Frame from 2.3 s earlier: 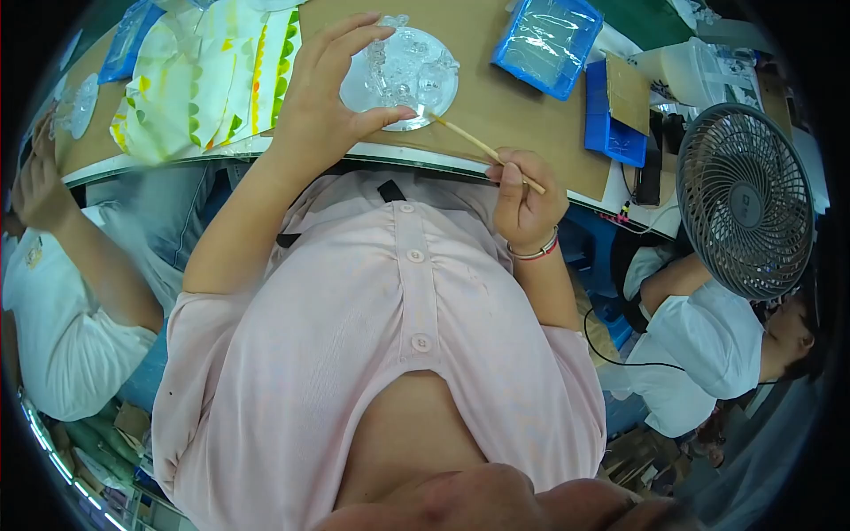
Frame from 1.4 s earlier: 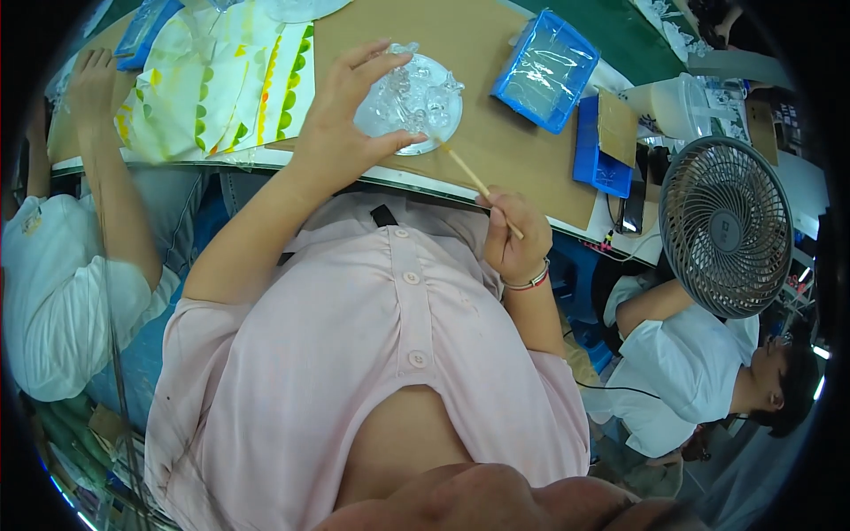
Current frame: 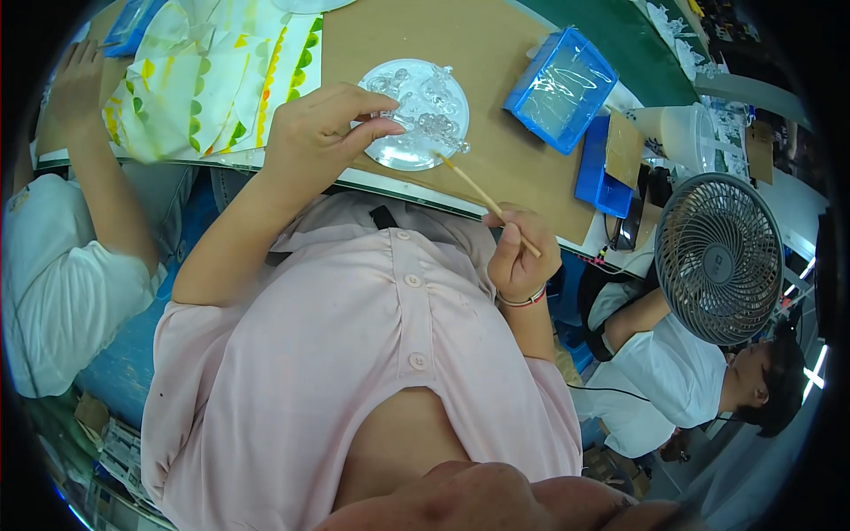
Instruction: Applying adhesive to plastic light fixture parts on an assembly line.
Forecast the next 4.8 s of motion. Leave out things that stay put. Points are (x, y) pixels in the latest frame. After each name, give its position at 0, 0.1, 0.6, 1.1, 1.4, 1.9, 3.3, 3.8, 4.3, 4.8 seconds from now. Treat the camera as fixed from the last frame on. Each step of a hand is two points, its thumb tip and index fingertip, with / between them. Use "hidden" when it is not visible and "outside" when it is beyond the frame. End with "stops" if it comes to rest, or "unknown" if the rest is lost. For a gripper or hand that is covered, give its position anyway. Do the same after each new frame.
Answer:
wooden glue brush: (487, 202) (484, 204) (574, 195) (586, 158) (586, 143) (587, 145) (497, 182) (477, 195) (513, 182) (518, 181)
white disc with clear ornament: (414, 114) (414, 113) (428, 94) (417, 98) (415, 96) (416, 98) (419, 110) (427, 110) stops
left hand: (385, 125)/(387, 106) (396, 128)/(391, 110) (418, 117)/(414, 97) (393, 135)/(389, 103) (392, 133)/(391, 86) (394, 134)/(393, 81) (408, 130)/(411, 107) (416, 134)/(420, 114) stops
right hand: (501, 224)/(497, 216) (502, 222)/(499, 212) (604, 234)/(600, 217) (620, 174)/(613, 169) (619, 153)/(612, 151) (626, 156)/(618, 153) (514, 202)/(522, 199) (494, 214)/(497, 210) (520, 205)/(527, 201) (533, 196)/(537, 193)

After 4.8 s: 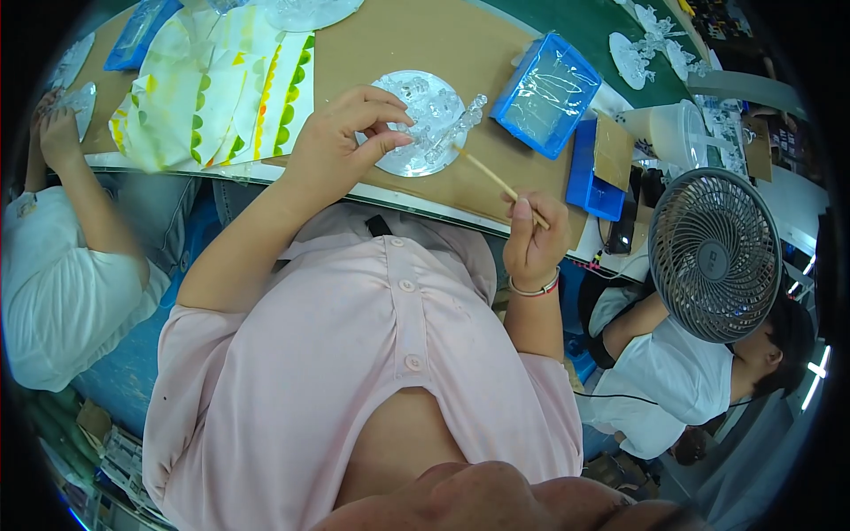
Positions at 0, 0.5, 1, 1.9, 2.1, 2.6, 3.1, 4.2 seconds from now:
wooden glue brush: (505, 187) (508, 175) (490, 197) (470, 216) (512, 179) (532, 217) (597, 246) (582, 259)
white disc with clear ornament: (416, 122) (420, 125) (415, 133) (412, 138) (414, 139) (414, 115) outside (648, 40)
white disc with clear ornament: (313, 9) (313, 9) (313, 9) (313, 9) (313, 9) (313, 9) (313, 9) outside
left hand: (401, 138)/(404, 123) (403, 137)/(408, 122) (414, 149)/(414, 134) (418, 160)/(414, 145) (425, 157)/(419, 141) (436, 135)/(435, 122) outside outside
right hand: (520, 201)/(524, 198) (526, 189)/(531, 185) (508, 210)/(511, 208) (489, 223)/(493, 222) (528, 193)/(528, 194) (571, 243)/(574, 237) (636, 300)/(632, 286) (628, 315)/(624, 302)

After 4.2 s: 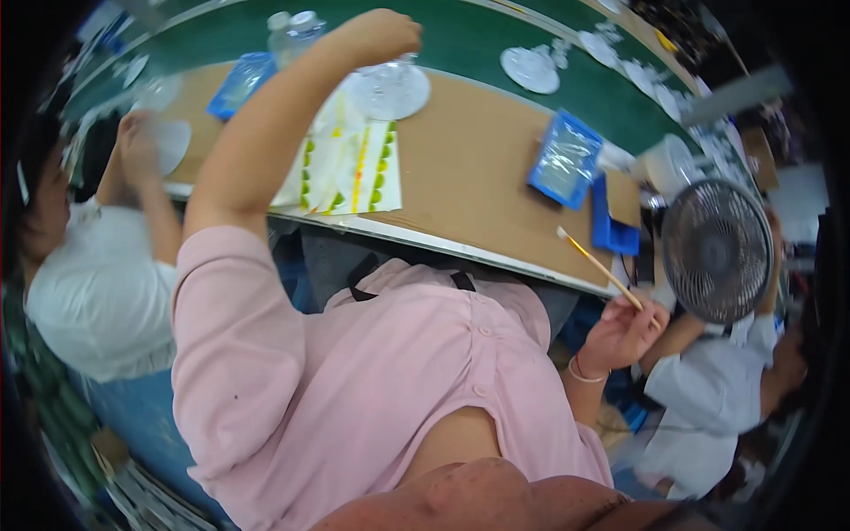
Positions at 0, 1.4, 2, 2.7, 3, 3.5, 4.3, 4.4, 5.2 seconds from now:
wooden glue brush: (608, 276) (599, 212) (586, 188) (588, 188) (587, 187) (592, 195) (526, 220) (519, 222) (502, 227)
white disc with clear ornament: (389, 88) (471, 188) (485, 188) (478, 190) stops
left hand: (394, 55)/(398, 48) (462, 164)/(462, 146) (479, 173)/(482, 149) (433, 186)/(442, 170) (419, 181)/(426, 167) (460, 189)/(462, 151) (471, 163)/(480, 152) (468, 162)/(481, 151) (465, 175)/(472, 164)
right hand: (652, 311)/(647, 303) (624, 224)/(620, 223) (609, 193)/(605, 193) (625, 177)/(616, 182) (622, 175)/(615, 184) (639, 187)/(628, 194) (544, 223)/(546, 227) (537, 222)/(541, 225) (527, 248)/(532, 245)

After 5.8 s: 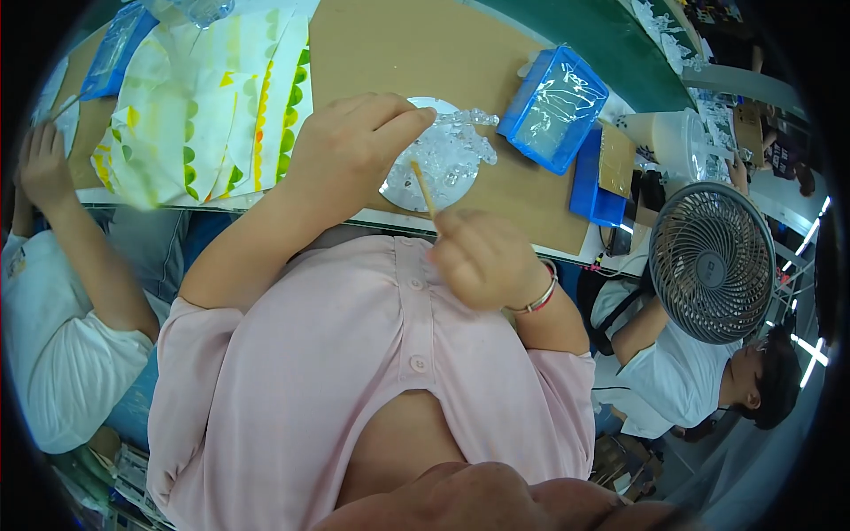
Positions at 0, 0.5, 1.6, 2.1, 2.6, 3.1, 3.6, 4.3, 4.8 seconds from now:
wooden glue brush: (428, 200) (470, 150) (525, 182) (521, 194) (512, 222) (552, 249) (601, 241) (577, 162) (584, 173)
white disc with clear ornament: (426, 154) (428, 155) (435, 159) (438, 159) (439, 160) (444, 148) stops
white disc with clear ornament: hidden hidden hidden hidden outside outside outside (353, 22) (353, 22)
left hand: (402, 139)/(426, 115) (405, 135)/(427, 113) (398, 128)/(438, 106) (424, 123)/(431, 105) (422, 116)/(423, 105) (433, 95)/(428, 52) outside (359, 40)/outside (414, 123)/(423, 92)
right hand: (440, 241)/(447, 240) (478, 170)/(479, 163) (552, 185)/(553, 183) (539, 216)/(543, 214) (528, 238)/(534, 238) (575, 290)/(583, 273) (630, 299)/(629, 278) (608, 173)/(600, 170) (630, 192)/(616, 187)

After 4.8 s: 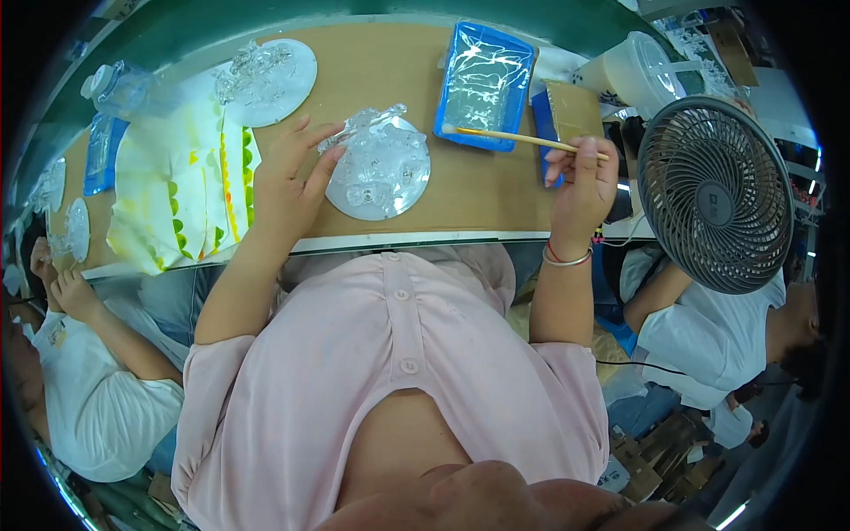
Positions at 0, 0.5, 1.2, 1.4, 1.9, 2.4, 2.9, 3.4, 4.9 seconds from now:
wooden glue brush: (530, 141) (487, 174) (487, 195) (475, 198) (444, 219) (465, 224) (478, 222) (463, 232) (452, 237)
left hand: (339, 151)/(335, 122) (337, 146)/(334, 126) (333, 146)/(328, 127) (330, 155)/(325, 136) (316, 175)/(306, 138) (313, 170)/(362, 106) (336, 189)/(353, 130) (344, 192)/(349, 132) (381, 193)/(348, 129)
right hand: (587, 143)/(572, 143) (520, 180)/(517, 174) (511, 196)/(509, 190) (503, 210)/(500, 205) (473, 230)/(472, 228) (486, 237)/(486, 237) (495, 232)/(494, 227) (494, 236)/(493, 232) (482, 251)/(481, 251)

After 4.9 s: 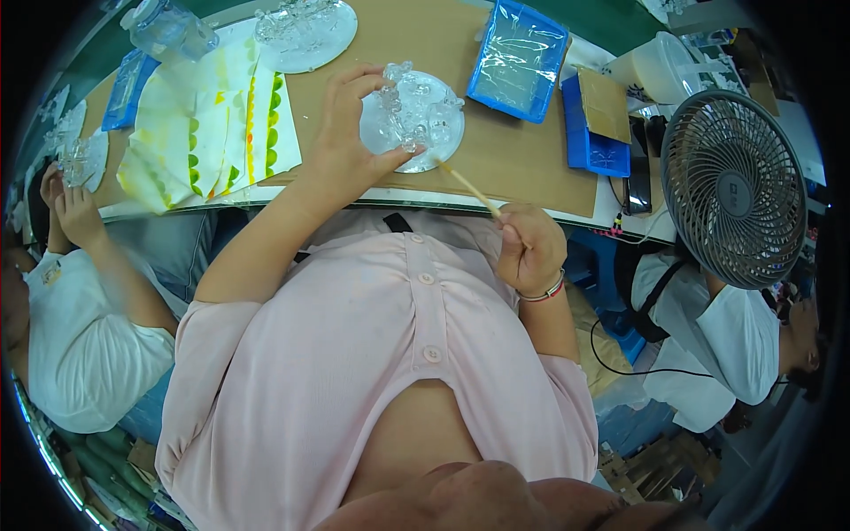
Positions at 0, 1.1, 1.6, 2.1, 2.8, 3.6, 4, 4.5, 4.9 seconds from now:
wooden glue brush: (478, 196) (448, 195) (442, 189) (475, 191) (548, 113) (549, 107) (511, 160) (509, 175) (510, 160)
left hand: (411, 146)/(389, 73) (389, 137)/(385, 89) (395, 142)/(391, 102) (411, 143)/(415, 101) (399, 143)/(390, 82) (387, 149)/(389, 93) (395, 157)/(393, 102) (381, 130)/(386, 106) (383, 137)/(387, 116)
right hand: (508, 214)/(507, 214) (477, 224)/(477, 219) (462, 236)/(463, 226) (501, 227)/(504, 221) (589, 119)/(581, 119) (607, 108)/(593, 110) (558, 171)/(550, 167) (530, 182)/(527, 180) (535, 175)/(532, 172)

